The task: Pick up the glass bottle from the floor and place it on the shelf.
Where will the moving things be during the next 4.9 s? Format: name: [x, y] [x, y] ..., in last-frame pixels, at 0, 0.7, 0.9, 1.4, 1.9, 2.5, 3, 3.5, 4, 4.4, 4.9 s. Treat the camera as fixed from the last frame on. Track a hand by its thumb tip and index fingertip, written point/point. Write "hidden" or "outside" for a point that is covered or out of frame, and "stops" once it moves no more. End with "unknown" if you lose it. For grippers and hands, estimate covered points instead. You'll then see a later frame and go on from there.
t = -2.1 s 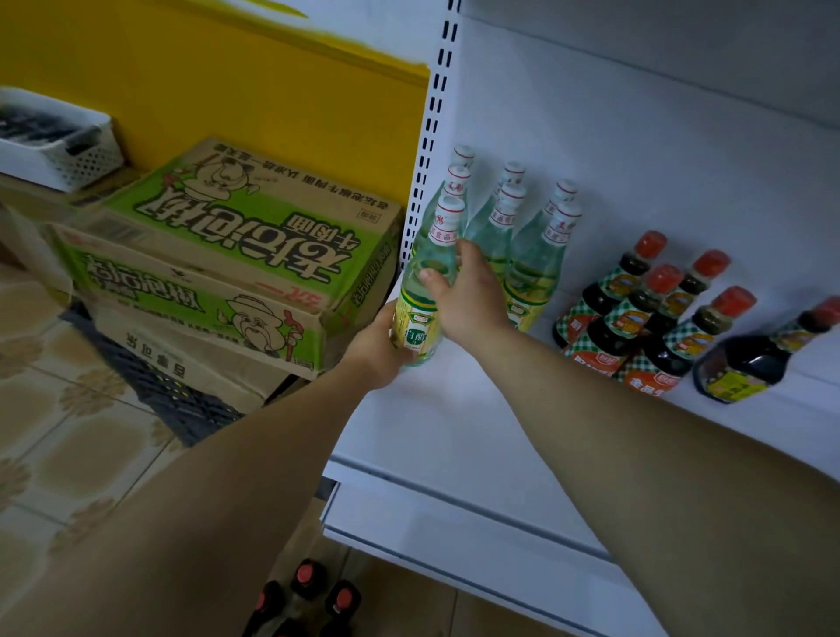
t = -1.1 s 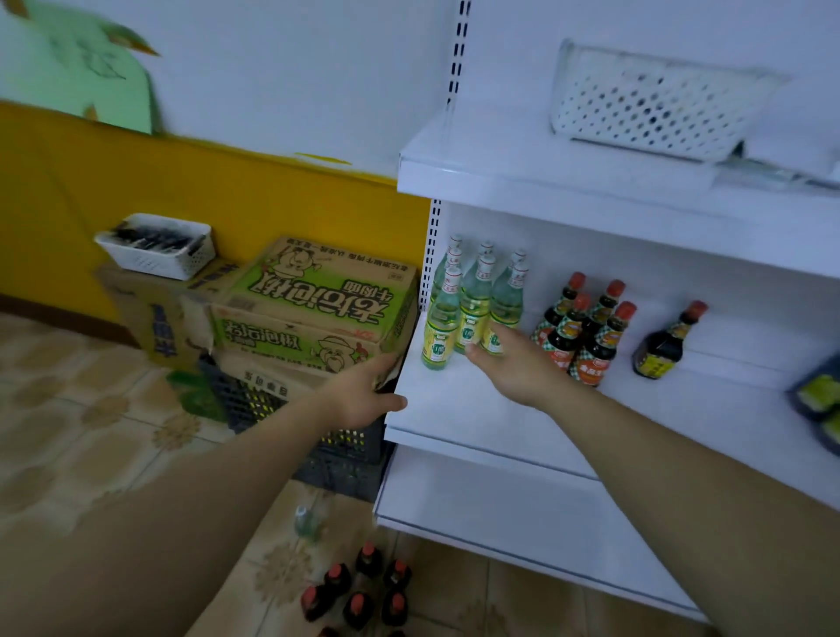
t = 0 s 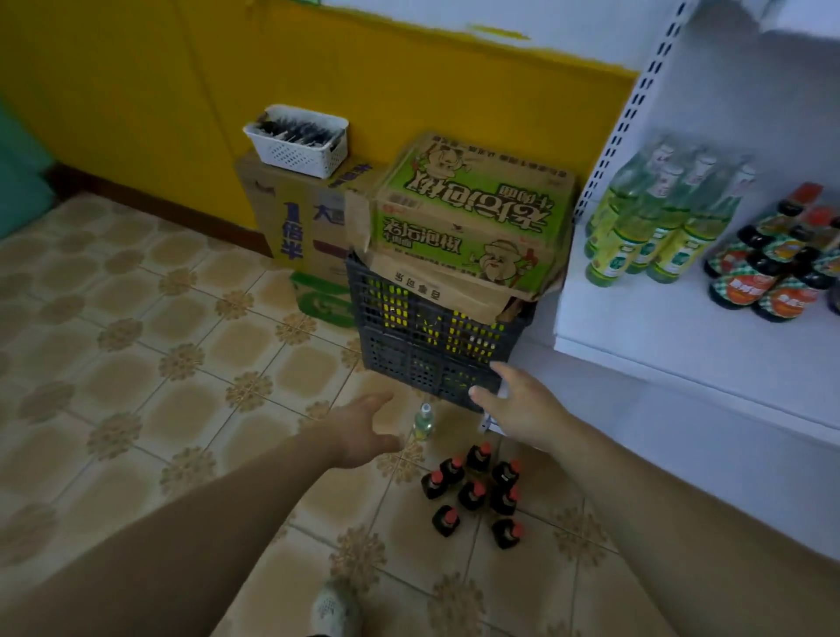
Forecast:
clear glass vinegar bottle with yellow-green label: [424, 422] [424, 422] [421, 422] [421, 406] [415, 323] outside outside [716, 267] [665, 274] [661, 258] [661, 241]
left hand: [405, 439]/[391, 387] [410, 453]/[395, 431] [415, 450]/[398, 428] [417, 445]/[401, 409] [392, 402]/[399, 340] outside [804, 443]/[833, 330] [698, 313]/[689, 266] [661, 303]/[642, 275] [654, 275]/[618, 244] [649, 268]/[626, 231]
right hand: [467, 383]/[490, 357] [422, 413]/[432, 401] [415, 414]/[424, 403] [419, 385]/[425, 393] [409, 273]/[427, 258] outside outside [736, 242]/[758, 216] [685, 257]/[697, 237] [674, 242]/[685, 223] [666, 228]/[680, 209]

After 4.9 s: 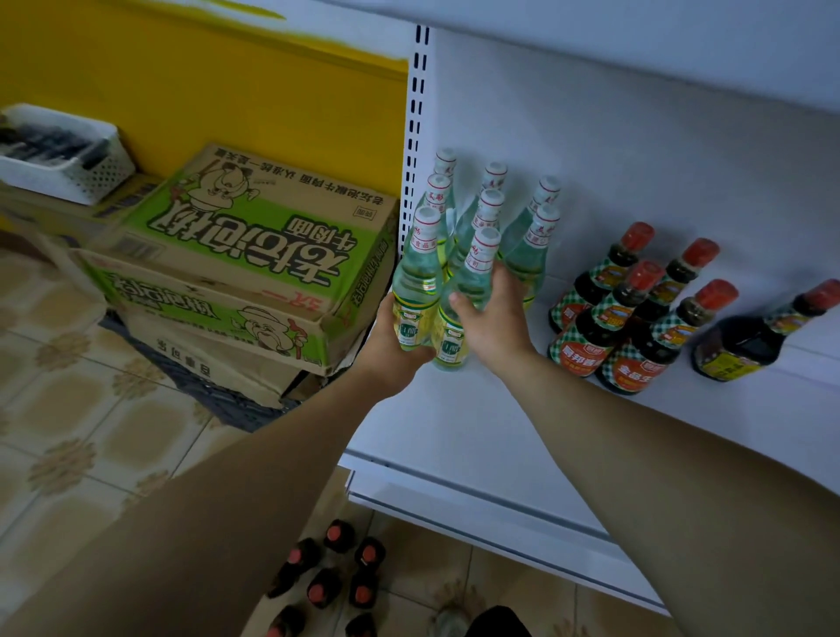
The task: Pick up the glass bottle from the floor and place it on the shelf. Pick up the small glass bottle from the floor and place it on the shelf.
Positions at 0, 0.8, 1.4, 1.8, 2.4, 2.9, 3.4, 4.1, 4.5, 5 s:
small dark soy sauce bottle with red cap and yellow label: [361, 628] [361, 628] [361, 628] [361, 628] outside outside hidden hidden outside outside
left hand: [429, 350]/[406, 294] [338, 459]/[347, 379] outside outside outside/[329, 634] outside unknown
right hand: [450, 292]/[473, 263] [419, 380]/[478, 351] outside/[394, 623] outside outside outside unknown

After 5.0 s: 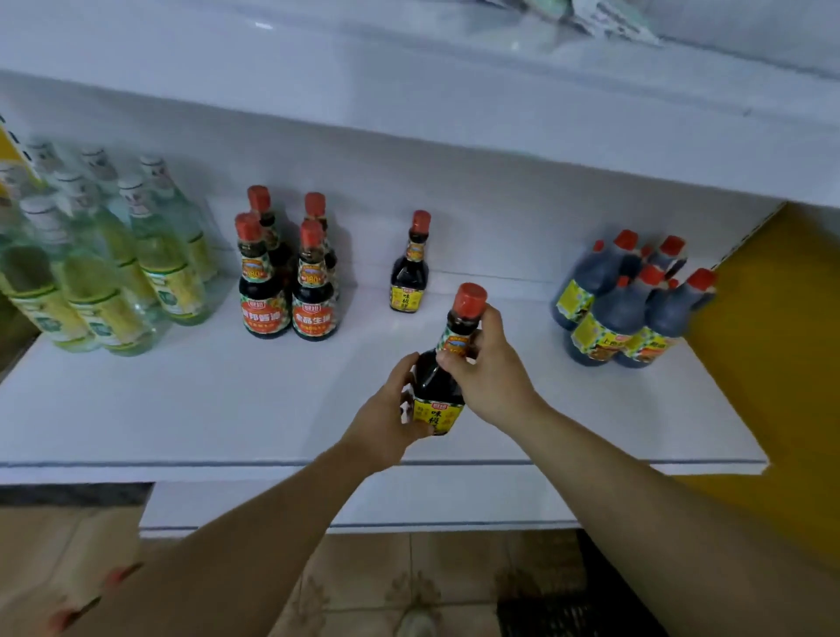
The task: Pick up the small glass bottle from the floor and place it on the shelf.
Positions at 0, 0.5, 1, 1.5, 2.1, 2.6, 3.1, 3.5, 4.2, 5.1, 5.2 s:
small dark soy sauce bottle with red cap and yellow label: [442, 368] [439, 357] [444, 311] [448, 277] [447, 267] stops
left hand: [437, 427]/[429, 353] [436, 399]/[421, 344] [430, 352]/[410, 304] [438, 313]/[388, 276] [430, 300]/[385, 275] [375, 482]/[357, 405] outside outside outside outside outside
right hand: [438, 348]/[459, 306] [435, 346]/[449, 308] [437, 316]/[451, 276] [444, 275]/[455, 244] [441, 269]/[456, 239] [430, 400]/[454, 353] outside/[269, 556] outside outside outside outside

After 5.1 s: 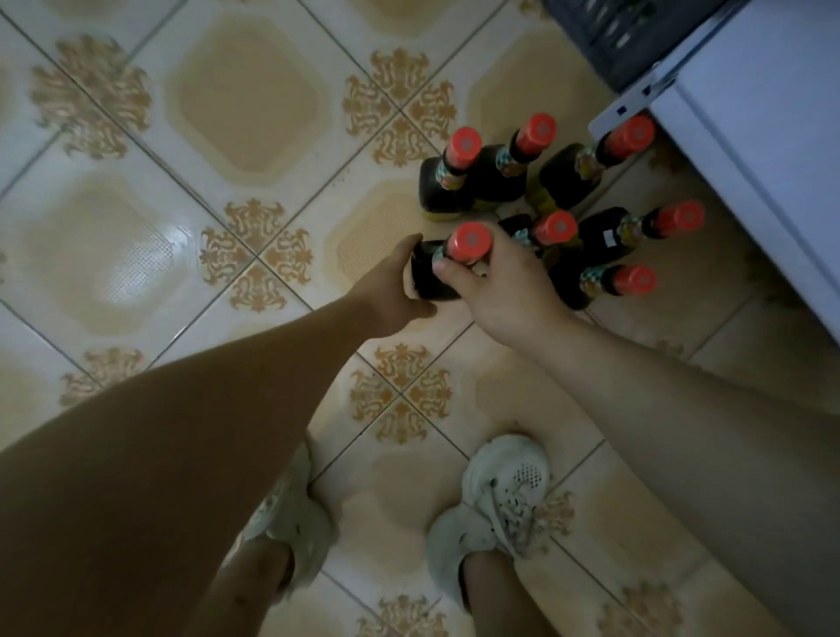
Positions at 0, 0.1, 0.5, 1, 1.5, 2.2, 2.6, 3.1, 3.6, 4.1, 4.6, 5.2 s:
right hand: [433, 255]/[444, 228] [447, 246]/[463, 221] unknown

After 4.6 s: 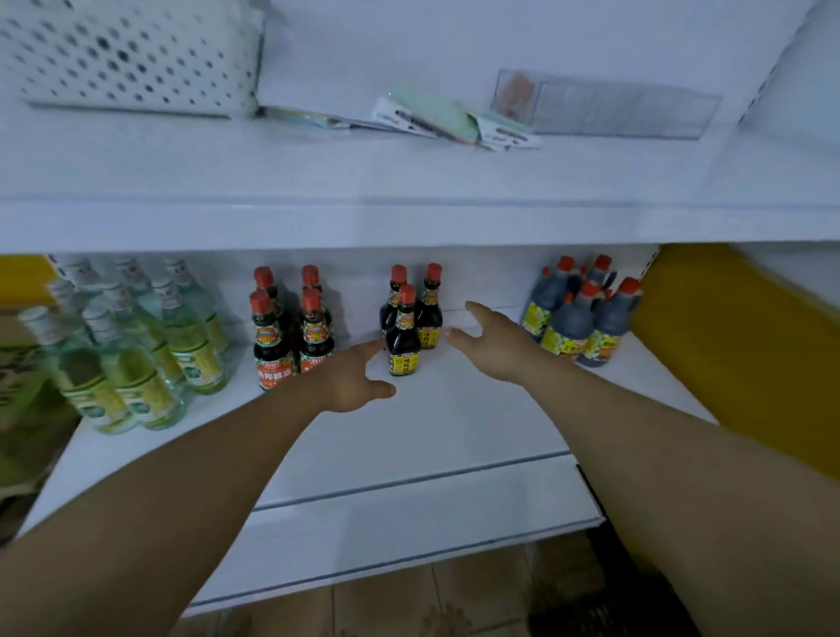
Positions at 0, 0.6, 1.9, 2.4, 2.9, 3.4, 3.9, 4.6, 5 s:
small dark soy sauce bottle with red cap and yellow label: outside outside outside outside outside outside outside [447, 429] [446, 390]
left hand: [396, 383]/[383, 331] outside/[214, 550] outside outside outside unknown
right hand: [444, 328]/[468, 297] [273, 591]/[310, 461] outside outside outside unknown

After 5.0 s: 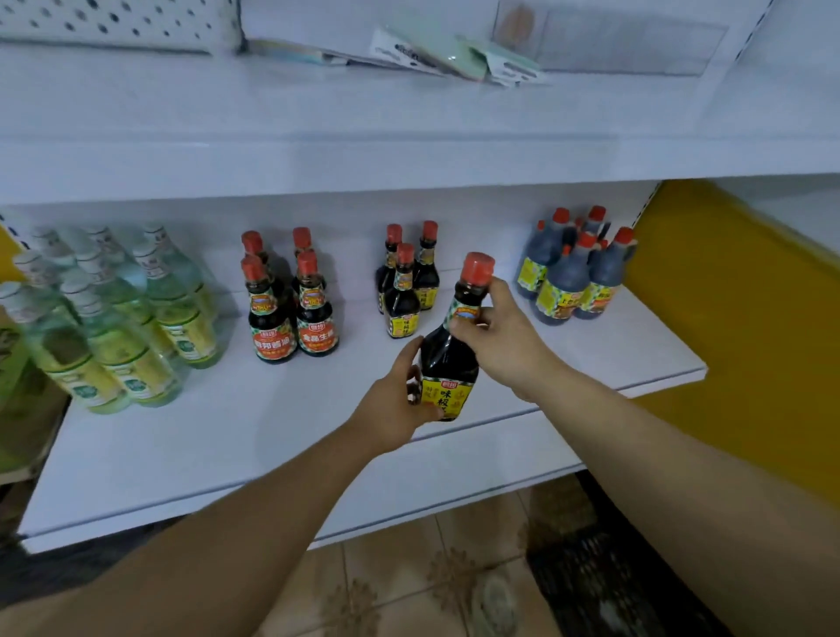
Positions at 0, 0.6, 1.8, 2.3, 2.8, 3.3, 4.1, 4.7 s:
small dark soy sauce bottle with red cap and yellow label: [453, 348] [441, 340] [428, 295] stops
left hand: [446, 414]/[424, 337] [454, 374]/[422, 335] [427, 331]/[387, 301] [374, 397]/[330, 351] outside outside outside outside
right hand: [448, 319]/[460, 286] [445, 325]/[446, 296] [429, 284]/[432, 255] [391, 326]/[392, 289] outside outside outside outside

